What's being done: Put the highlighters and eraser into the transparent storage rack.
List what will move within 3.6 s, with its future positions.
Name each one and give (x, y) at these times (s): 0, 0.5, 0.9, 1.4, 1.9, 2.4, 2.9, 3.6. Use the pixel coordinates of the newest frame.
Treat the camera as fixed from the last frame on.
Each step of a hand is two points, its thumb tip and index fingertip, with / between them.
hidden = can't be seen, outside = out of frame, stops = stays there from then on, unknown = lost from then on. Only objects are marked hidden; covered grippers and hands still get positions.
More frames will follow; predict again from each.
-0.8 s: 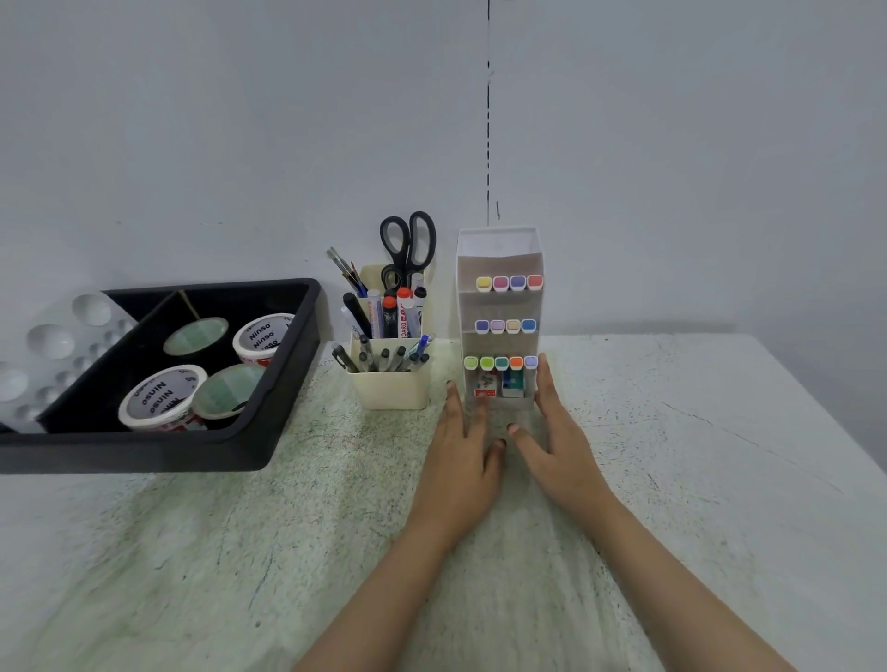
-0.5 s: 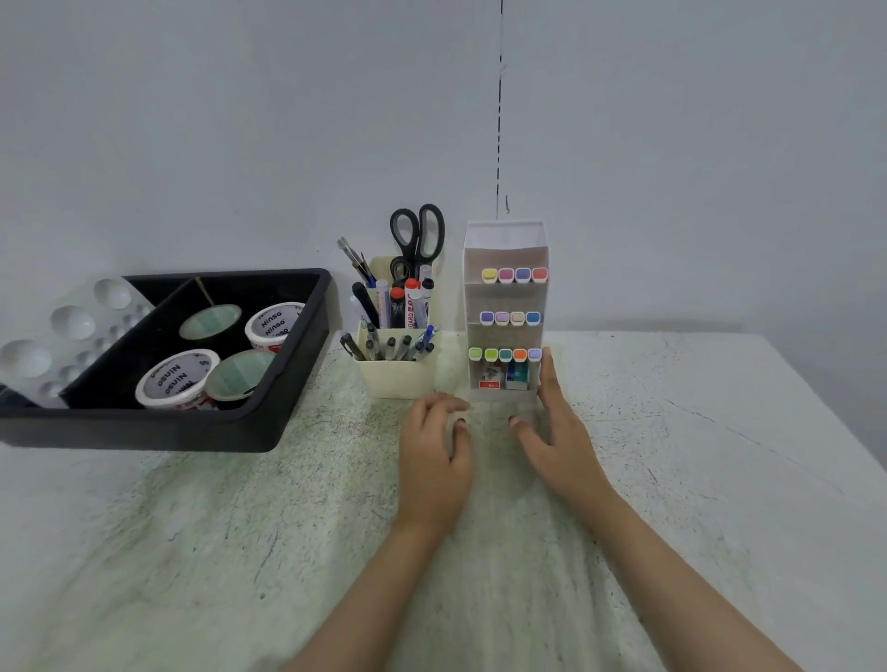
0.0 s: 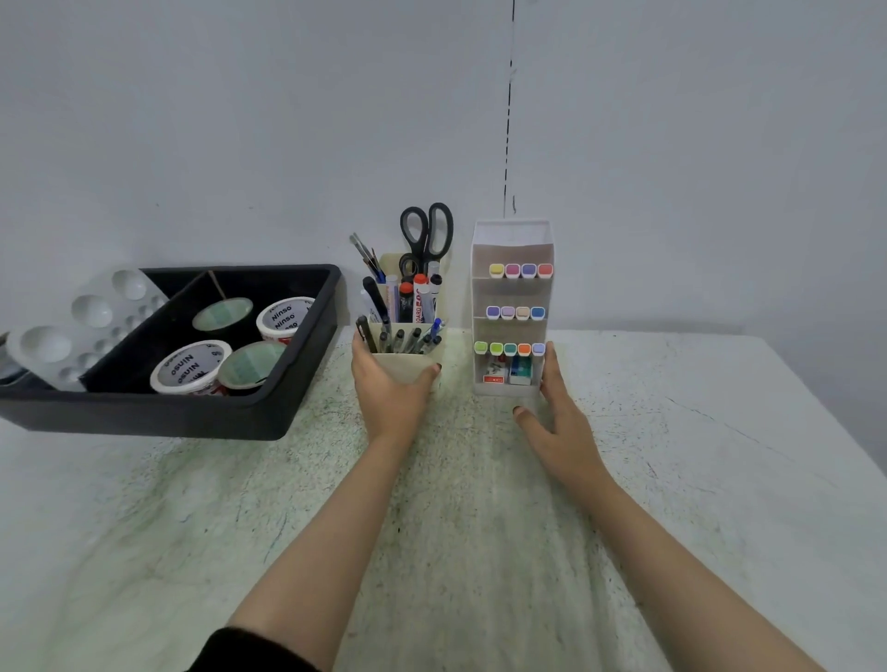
left hand: (440, 362)/(360, 329) (445, 373)/(369, 345) (446, 372)/(370, 346) (451, 378)/(375, 347) (431, 393)/(367, 351) (146, 452)/(147, 433) outside outside
right hand: (515, 404)/(549, 342) (545, 356)/(563, 313) (544, 338)/(561, 305) (550, 332)/(561, 291) (549, 348)/(568, 307) (381, 429)/(372, 405) (224, 397)/(260, 357) (258, 388)/(292, 354)

